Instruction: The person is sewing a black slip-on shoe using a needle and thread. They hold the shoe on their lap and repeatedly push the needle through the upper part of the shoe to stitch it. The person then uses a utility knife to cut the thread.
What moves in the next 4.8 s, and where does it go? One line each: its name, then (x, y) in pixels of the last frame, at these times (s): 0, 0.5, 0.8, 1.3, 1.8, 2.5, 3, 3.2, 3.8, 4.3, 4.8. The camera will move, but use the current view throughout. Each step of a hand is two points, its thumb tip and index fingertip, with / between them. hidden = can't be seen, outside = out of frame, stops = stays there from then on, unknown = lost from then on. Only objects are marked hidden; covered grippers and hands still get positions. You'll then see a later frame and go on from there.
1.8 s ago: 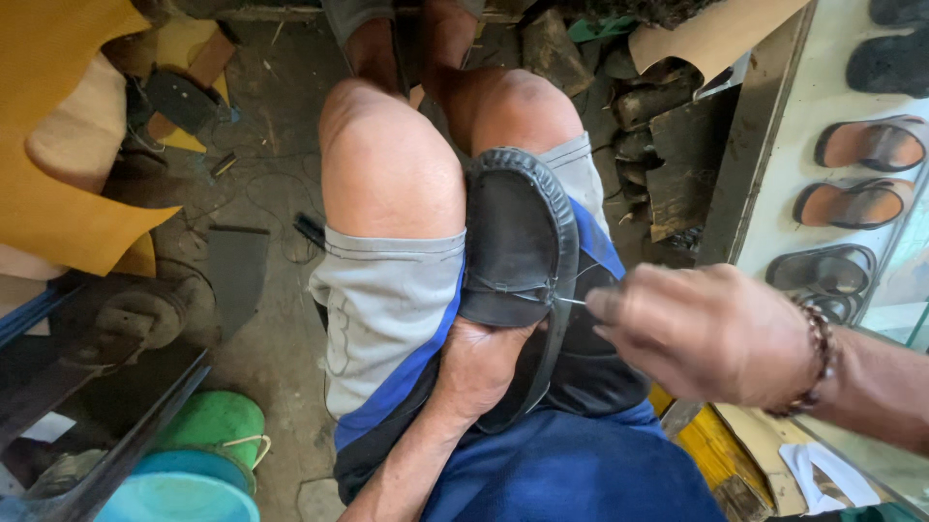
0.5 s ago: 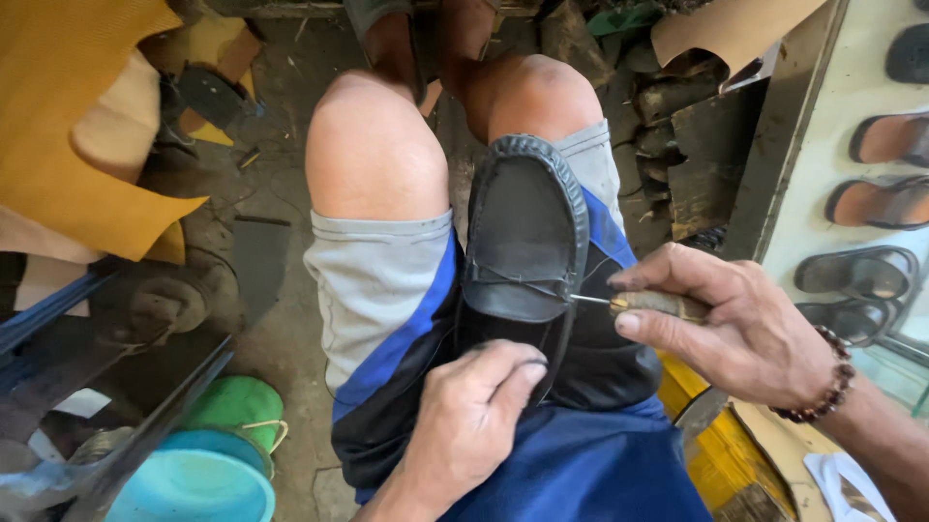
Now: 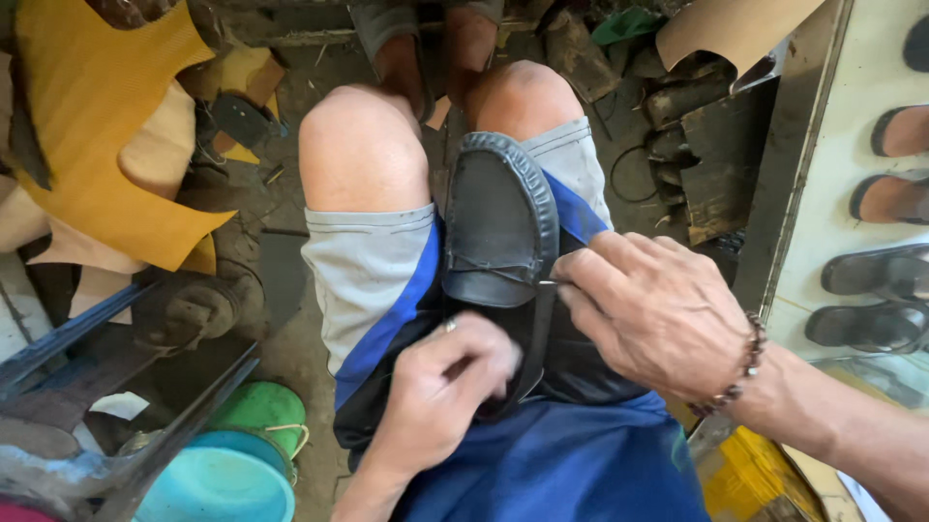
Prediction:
wooden-handled stitching awl: (569, 284) hidden hidden hidden (622, 300) (600, 280) hidden hidden hidden hidden (624, 328)
thin dark thread: hidden hidden hidden (568, 256) (562, 253) (560, 267) (595, 279) (592, 275) (543, 293) (556, 291) (589, 276)
left hand: (507, 352)/(498, 383) (514, 298)/(521, 298) (518, 311)/(517, 306) (518, 299)/(524, 316) (510, 303)/(518, 321) (461, 368)/(493, 365) (302, 398)/(319, 372) (490, 352)/(488, 315) (503, 334)/(507, 348) (495, 370)/(513, 351) (499, 312)/(506, 301)
right hand: (562, 289)/(568, 275) (562, 295)/(564, 286) (557, 285)/(564, 280) (600, 272)/(591, 246) (563, 296)/(579, 266) (598, 251)/(593, 237) (861, 252)/(862, 244) (715, 249)/(731, 219) (551, 300)/(547, 294) (575, 293)/(576, 273) (589, 351)/(587, 297)

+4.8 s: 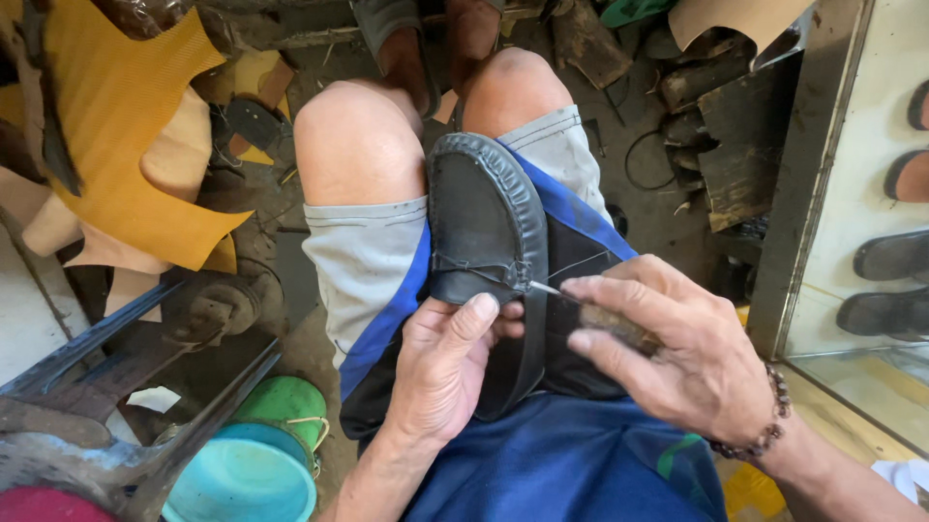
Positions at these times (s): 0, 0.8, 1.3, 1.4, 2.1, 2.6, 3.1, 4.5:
black slip-on shoe: (486, 268) (489, 274) (489, 250) (491, 249) (483, 255) (488, 257) (498, 261) (481, 260)
wooden-handled stitching awl: (610, 318) (590, 308) (581, 263) (567, 254) (576, 275) (588, 276) (603, 281) (637, 319)
thin dark thread: (578, 264) (578, 264) hidden hidden hidden hidden (490, 336) (566, 256)
left hand: (486, 305)/(495, 294) (515, 295)/(513, 286) (529, 268)/(521, 257) (531, 267)/(519, 257) (405, 380)/(398, 350) (483, 347)/(476, 312) (471, 377)/(473, 372) (505, 291)/(510, 304)
right hand: (575, 342)/(572, 287) (570, 321)/(540, 278) (550, 271)/(534, 255) (542, 267)/(530, 257) (554, 282)/(534, 251) (570, 286)/(544, 258) (580, 286)/(556, 258) (606, 333)/(582, 291)

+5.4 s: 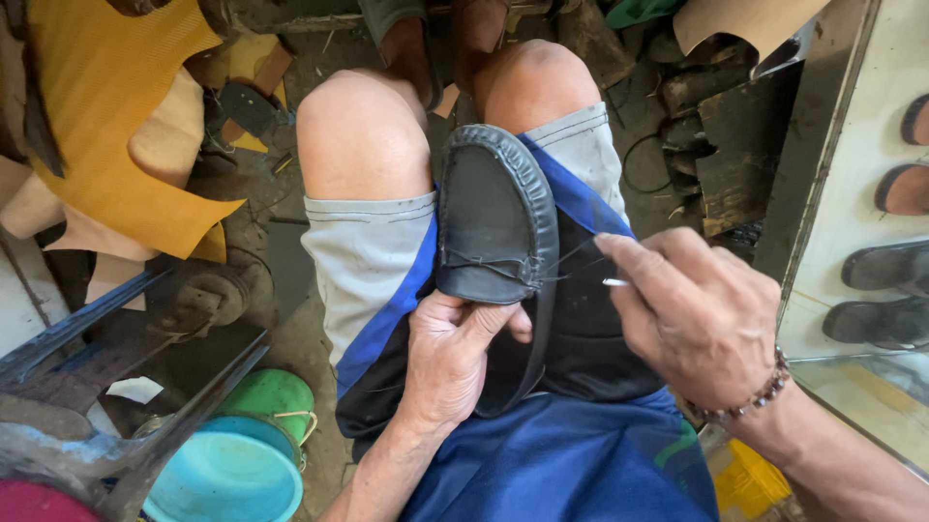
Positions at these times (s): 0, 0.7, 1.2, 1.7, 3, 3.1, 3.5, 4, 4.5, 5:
wooden-handled stitching awl: (624, 284) (627, 293) (629, 300) (642, 278) (613, 295) (651, 283) (617, 333) (601, 320) (578, 285) (553, 301)
thin dark thread: (572, 254) (611, 264) (548, 253) (565, 260) (551, 290) (566, 275) (578, 269) (578, 269) hidden hidden
left hand: (514, 297)/(520, 314) (467, 415)/(506, 418) (467, 494)/(451, 486) (418, 464)/(437, 469) (422, 389)/(436, 357) (473, 358)/(472, 317) (501, 320)/(498, 353) (499, 303)/(510, 291) (500, 294)/(499, 286) (497, 300)/(498, 291)
right hand: (624, 273)/(601, 238) (882, 235)/(890, 210) (571, 299)/(564, 252) (600, 271)/(587, 270) (554, 319)/(568, 286) (590, 289)/(610, 228) (586, 353)/(575, 293) (567, 334)/(544, 287) (547, 306)/(518, 274) (543, 312)/(514, 278)

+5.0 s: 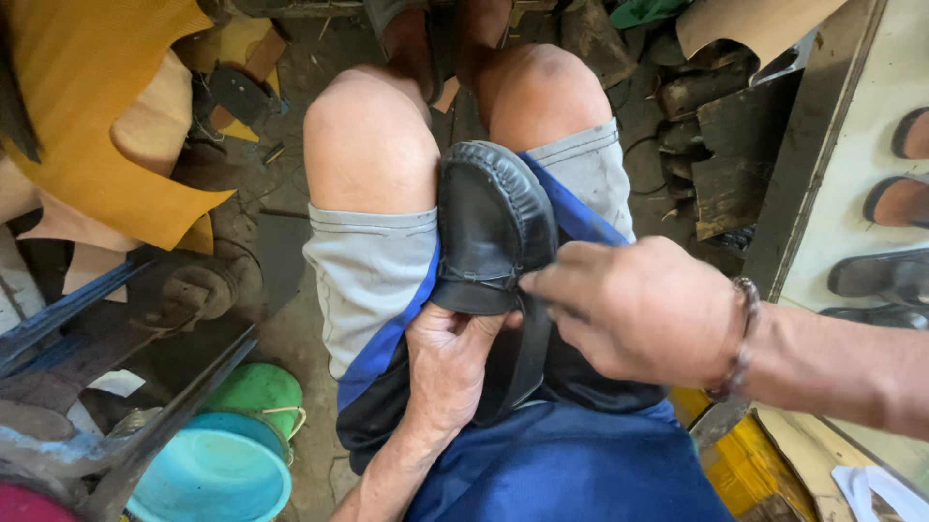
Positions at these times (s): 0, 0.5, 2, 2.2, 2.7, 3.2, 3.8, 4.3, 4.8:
wooden-handled stitching awl: (566, 307) (567, 297) (602, 308) (606, 312) (606, 316) (606, 314) (608, 327) (647, 348) (627, 314)
thin dark thread: hidden hidden hidden (518, 357) hidden hidden (586, 271) (594, 266) (565, 281)
left hand: (505, 303)/(506, 294) (508, 306)/(506, 297) (508, 389)/(495, 418) (486, 436)/(471, 445) (507, 313)/(516, 343) (523, 314)/(521, 345) (513, 310)/(512, 345) (492, 327)/(505, 319) (490, 329)/(502, 326)
right hand: (555, 319)/(526, 282) (547, 310)/(524, 282) (582, 314)/(566, 286) (583, 314)/(567, 286) (575, 316)/(563, 286) (573, 315)/(557, 285) (608, 325)/(553, 289) (599, 360)/(590, 323) (572, 303)/(587, 285)

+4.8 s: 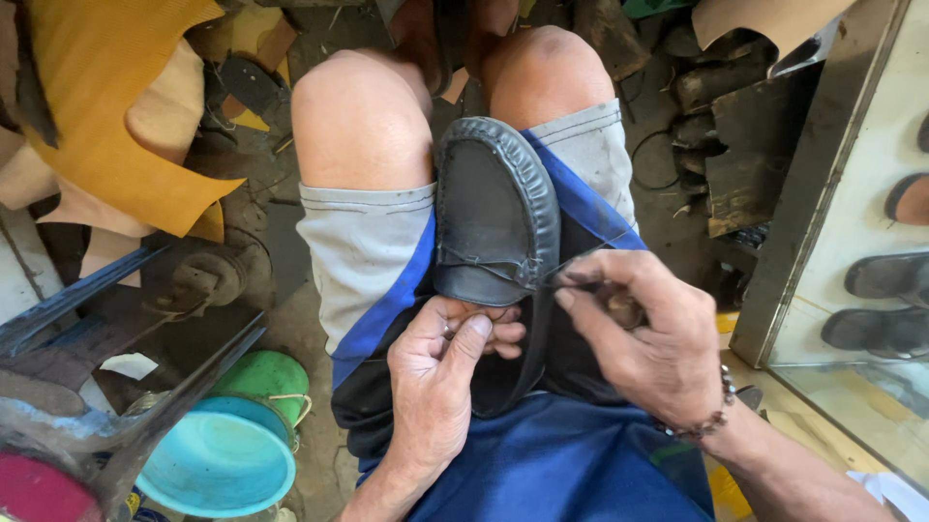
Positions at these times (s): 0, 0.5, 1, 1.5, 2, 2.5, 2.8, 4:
wooden-handled stitching awl: (621, 304) (685, 290) (735, 303) (652, 303) (642, 254) (797, 275) (697, 286) hidden
thin dark thread: (559, 270) (581, 275) (589, 253) (569, 259) (562, 252) (597, 260) (596, 265) (600, 255)
left hand: (483, 317)/(496, 315) (500, 310)/(513, 300) (497, 319)/(513, 324) (497, 336)/(517, 341) (498, 332)/(518, 339) (501, 306)/(500, 338) (500, 312)/(502, 336) (494, 320)/(511, 322)
right hand: (566, 292)/(581, 275) (643, 303)/(660, 254) (668, 300)/(688, 273) (596, 276)/(614, 254) (574, 232)/(601, 187) (814, 272)/(807, 259) (648, 261)/(653, 221) (672, 261)/(673, 196)

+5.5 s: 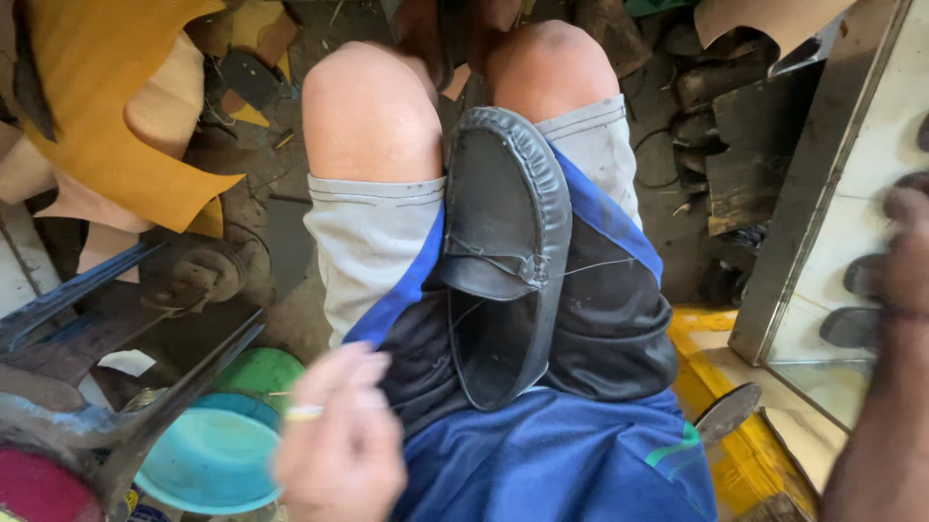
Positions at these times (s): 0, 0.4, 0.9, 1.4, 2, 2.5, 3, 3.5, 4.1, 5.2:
wooden-handled stitching awl: hidden (616, 295) (588, 298) (618, 296) (648, 276) (682, 261) (638, 314) (616, 309) (597, 305) (579, 273)
thin dark thread: (598, 265) (557, 287) (538, 304) (544, 299) (554, 284) (580, 271) (584, 268) (496, 329) hidden (360, 315)
left hand: (356, 390)/(384, 360) (516, 309)/(525, 283) (506, 348)/(510, 345) (471, 360)/(487, 363) (373, 317)/(389, 316) (202, 343)/(210, 312) (459, 334)/(455, 314) (444, 395)/(442, 402) (503, 287)/(502, 284) (504, 283)/(515, 296)
right hand: (890, 194)/(894, 193) (541, 333)/(574, 284) (545, 310)/(572, 302) (550, 323)/(574, 296) (589, 283)/(590, 278) (719, 239)/(700, 206) (597, 329)/(602, 287) (573, 321)/(572, 281) (569, 303)/(537, 258) (553, 290)/(540, 254)

